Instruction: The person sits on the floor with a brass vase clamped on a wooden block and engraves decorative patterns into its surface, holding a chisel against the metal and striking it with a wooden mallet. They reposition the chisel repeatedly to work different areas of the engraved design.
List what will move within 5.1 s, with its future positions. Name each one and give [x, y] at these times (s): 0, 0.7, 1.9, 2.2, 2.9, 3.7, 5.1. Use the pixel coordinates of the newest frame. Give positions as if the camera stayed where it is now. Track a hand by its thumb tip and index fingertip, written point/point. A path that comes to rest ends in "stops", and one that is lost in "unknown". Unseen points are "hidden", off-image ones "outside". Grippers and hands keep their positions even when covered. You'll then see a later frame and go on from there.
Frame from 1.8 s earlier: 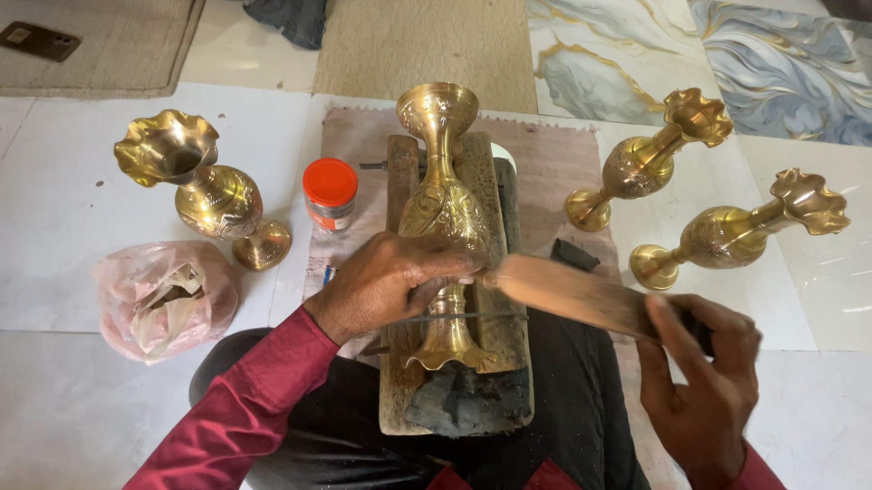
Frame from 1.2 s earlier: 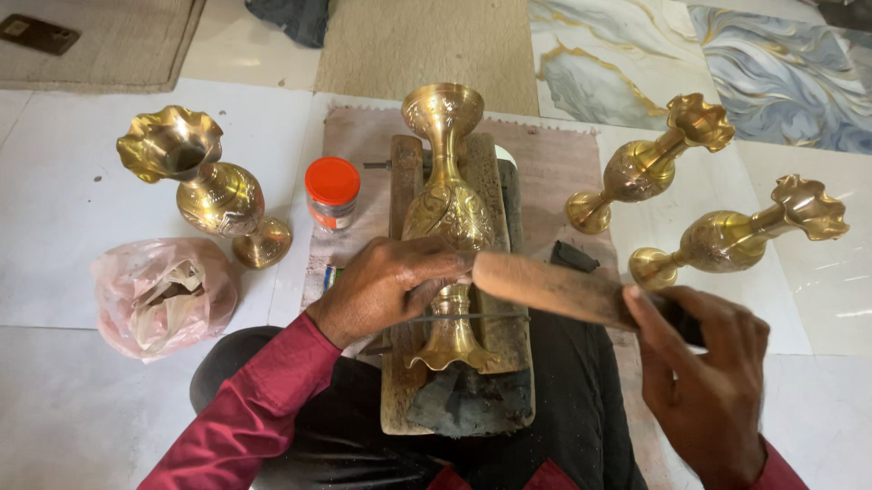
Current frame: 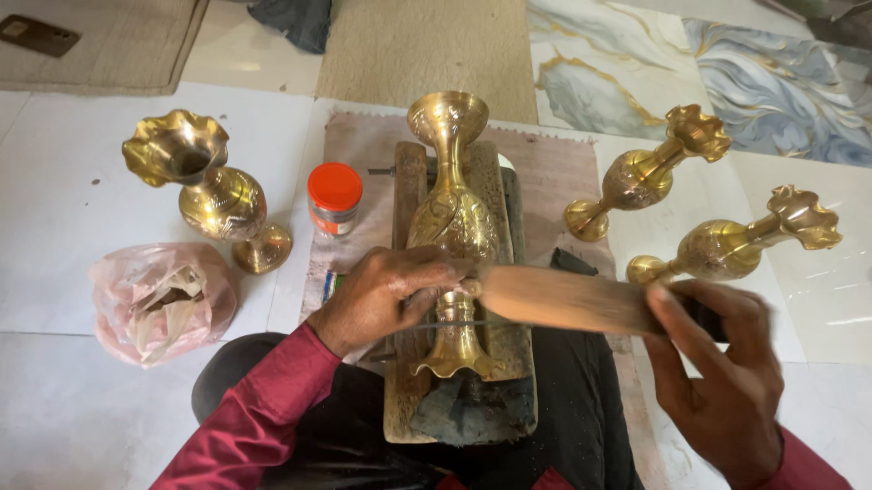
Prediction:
wooden mallet stick: [602, 304] [617, 309] [574, 306] [581, 291] [557, 287] [591, 263] [597, 252]
small engraving chisel: [461, 283] [449, 281] [443, 282] [442, 282] [497, 265] [487, 257] [488, 252]
left hand: [434, 292]/[463, 272] [432, 295]/[456, 279] [417, 301]/[457, 281] [428, 291]/[445, 286] [486, 289]/[501, 253] [477, 278]/[498, 232] [475, 280]/[492, 235]
right hand: [644, 327]/[655, 285] [647, 335]/[663, 286] [650, 322]/[611, 299] [660, 330]/[628, 288] [581, 326]/[584, 276] [629, 307]/[619, 249] [648, 294]/[639, 239]

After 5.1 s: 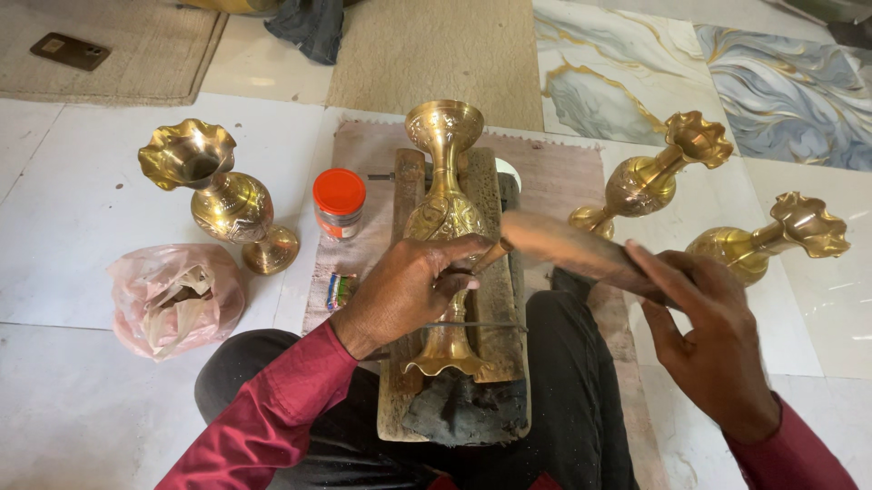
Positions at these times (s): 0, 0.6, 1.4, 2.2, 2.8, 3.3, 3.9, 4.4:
wooden mallet stick: [595, 259] [594, 255] [627, 234] [582, 233] [584, 205] [562, 220] [552, 190] [529, 197]
small engraving chisel: [486, 257] [478, 258] [457, 261] [447, 262] [435, 263] stops
left hand: [474, 285]/[490, 241] [471, 284]/[486, 242] [460, 284]/[473, 238] [454, 283]/[459, 239] [449, 283]/[447, 245] [445, 285]/[446, 272] [445, 284]/[439, 273] [439, 288]/[435, 277]
right hand: [647, 302]/[636, 246] [650, 299]/[632, 240] [647, 280]/[653, 208] [652, 261]/[609, 218] [634, 251]/[616, 175] [641, 246]/[581, 199] [623, 243]/[589, 165] [587, 245]/[555, 168]

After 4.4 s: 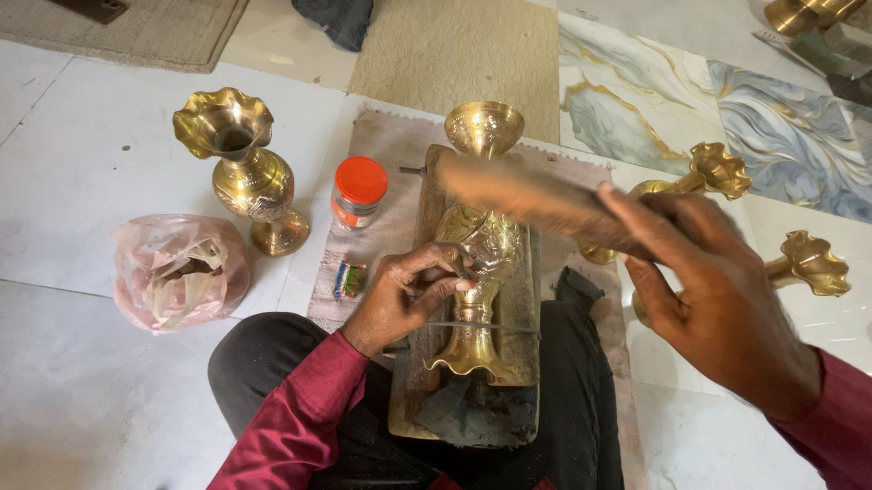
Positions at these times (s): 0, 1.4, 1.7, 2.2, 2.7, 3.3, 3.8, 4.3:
wooden mallet stick: [572, 211] [569, 199] [580, 233] [583, 327] [469, 412] [484, 381] [566, 323] [581, 323]
small engraving chisel: [456, 267] [449, 267] [438, 268] [369, 288] [408, 345] [425, 362] [395, 295] [474, 274]
left hand: [458, 289]/[456, 278] [452, 286]/[456, 260] [449, 280]/[445, 264] [381, 291]/[379, 282] [416, 357]/[417, 331] [429, 374]/[421, 357] [394, 320]/[404, 291] [494, 283]/[514, 239]
right hand: [622, 264]/[605, 186] [619, 256]/[603, 173] [644, 285]/[619, 217] [551, 374]/[556, 351] [486, 370]/[495, 358] [499, 382]/[507, 363] [556, 369]/[560, 344] [581, 369]/[606, 318]

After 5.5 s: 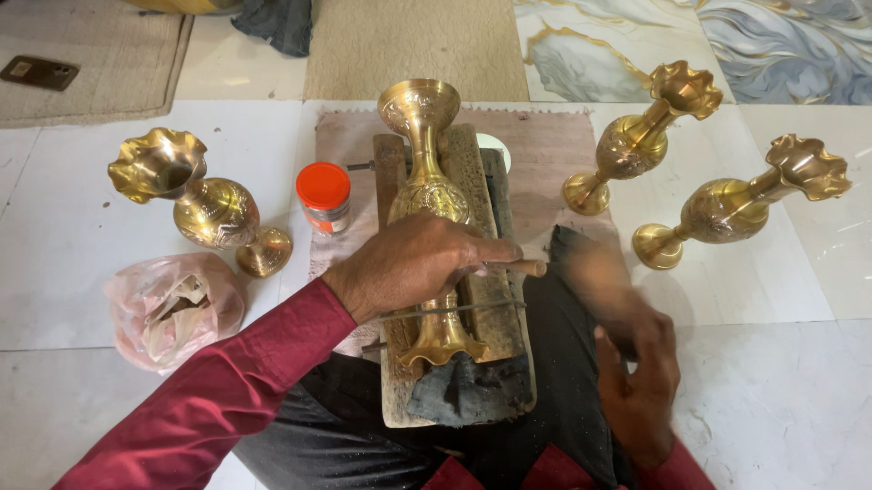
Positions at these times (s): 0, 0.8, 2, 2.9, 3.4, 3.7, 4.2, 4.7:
wooden mallet stick: [609, 297] [606, 294] [655, 300] [600, 290] [598, 293] [647, 294] [620, 290] [584, 292]
small engraving chisel: [507, 267] [499, 268] [490, 267] [475, 267] [472, 270] [476, 270] [466, 269] [453, 273]
left hand: [468, 263]/[524, 253] [466, 276]/[512, 254] [450, 281]/[500, 253] [455, 280]/[488, 258] [442, 278]/[481, 261] [437, 288]/[477, 263] [430, 279]/[466, 258] [430, 282]/[460, 266]
right hand: [605, 336]/[633, 302] [615, 334]/[641, 294] [628, 329]/[663, 286] [639, 324]/[661, 283] [642, 316]/[642, 283] [649, 313]/[670, 278] [634, 313]/[648, 272] [654, 310]/[641, 280]

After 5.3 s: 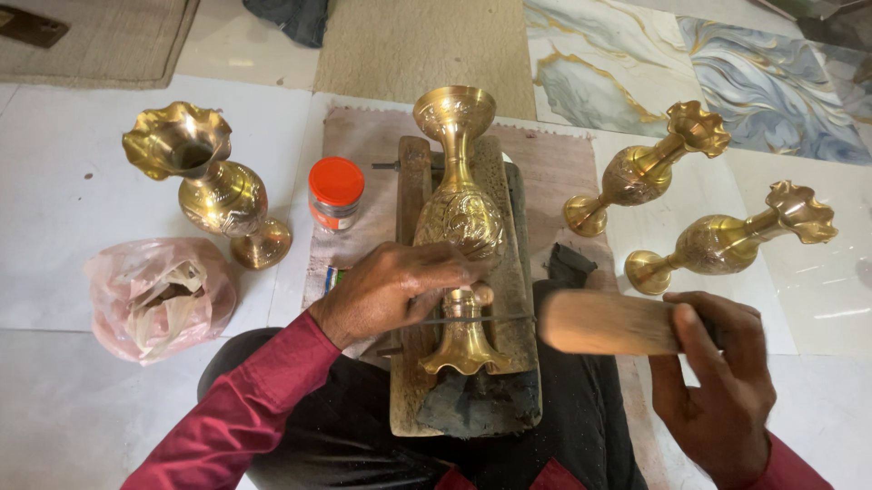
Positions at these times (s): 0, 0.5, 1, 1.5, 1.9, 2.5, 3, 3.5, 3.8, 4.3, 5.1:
wooden mallet stick: [634, 324] [593, 310] [594, 307] [602, 331] [583, 313] [589, 285] [566, 276] [603, 256] [582, 270] [608, 263] [598, 266]
small engraving chisel: [471, 289] [458, 287] [455, 285] [455, 286] [443, 279] [425, 269] [428, 271] [418, 277] [422, 278] [428, 279] [468, 265]
left hand: [437, 289]/[483, 272] [439, 291]/[478, 273] [436, 292]/[475, 273] [434, 296]/[470, 282] [428, 296]/[468, 286] [432, 273]/[441, 257] [441, 286]/[433, 270] [432, 288]/[418, 272] [428, 298]/[422, 276] [454, 284]/[458, 254] [461, 285]/[474, 259]
right hand: [653, 332]/[655, 301] [660, 328]/[654, 299] [660, 327]/[642, 298] [659, 332]/[642, 308] [648, 330]/[622, 310] [637, 332]/[621, 279] [613, 310]/[591, 265] [631, 296]/[587, 242] [624, 298]/[573, 254] [654, 293]/[609, 242] [641, 309]/[636, 260]

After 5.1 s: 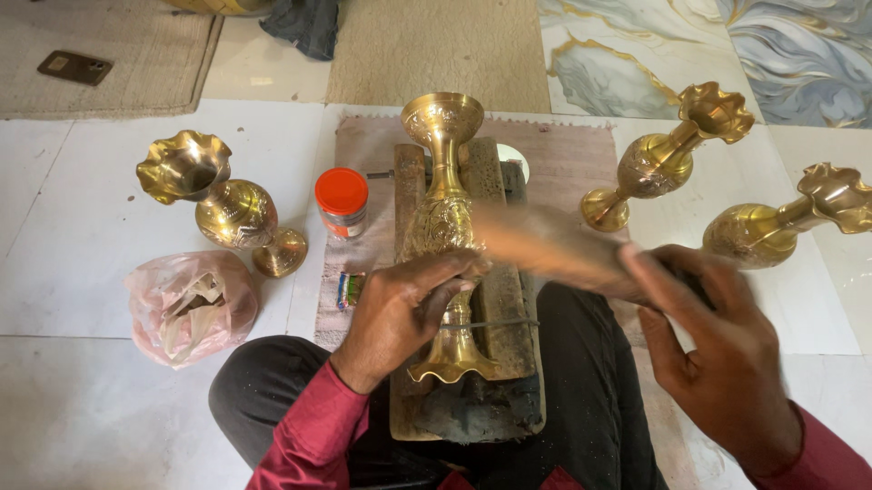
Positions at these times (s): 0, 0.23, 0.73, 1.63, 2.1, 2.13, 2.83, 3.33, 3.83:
wooden mallet stick: [599, 265] [618, 277] [580, 272] [578, 230] [583, 238] [576, 239] [582, 216] [492, 234] [565, 226]
small engraving chisel: [467, 268] [488, 271] [490, 273] [429, 274] [430, 282] [430, 281] [405, 271] [411, 281] [420, 275]
left hand: [461, 289]/[472, 262] [474, 297]/[495, 264] [470, 297]/[497, 267] [451, 282]/[446, 274] [451, 285]/[442, 281] [452, 285]/[442, 284] [434, 279]/[419, 271] [434, 282]/[423, 267] [443, 283]/[442, 265]
right hand: [649, 309]/[637, 259] [643, 325]/[666, 268] [640, 319]/[613, 266] [638, 266]/[553, 217] [622, 275]/[544, 223] [626, 276]/[545, 228] [629, 248]/[557, 207] [549, 265]/[467, 224] [608, 275]/[517, 211]

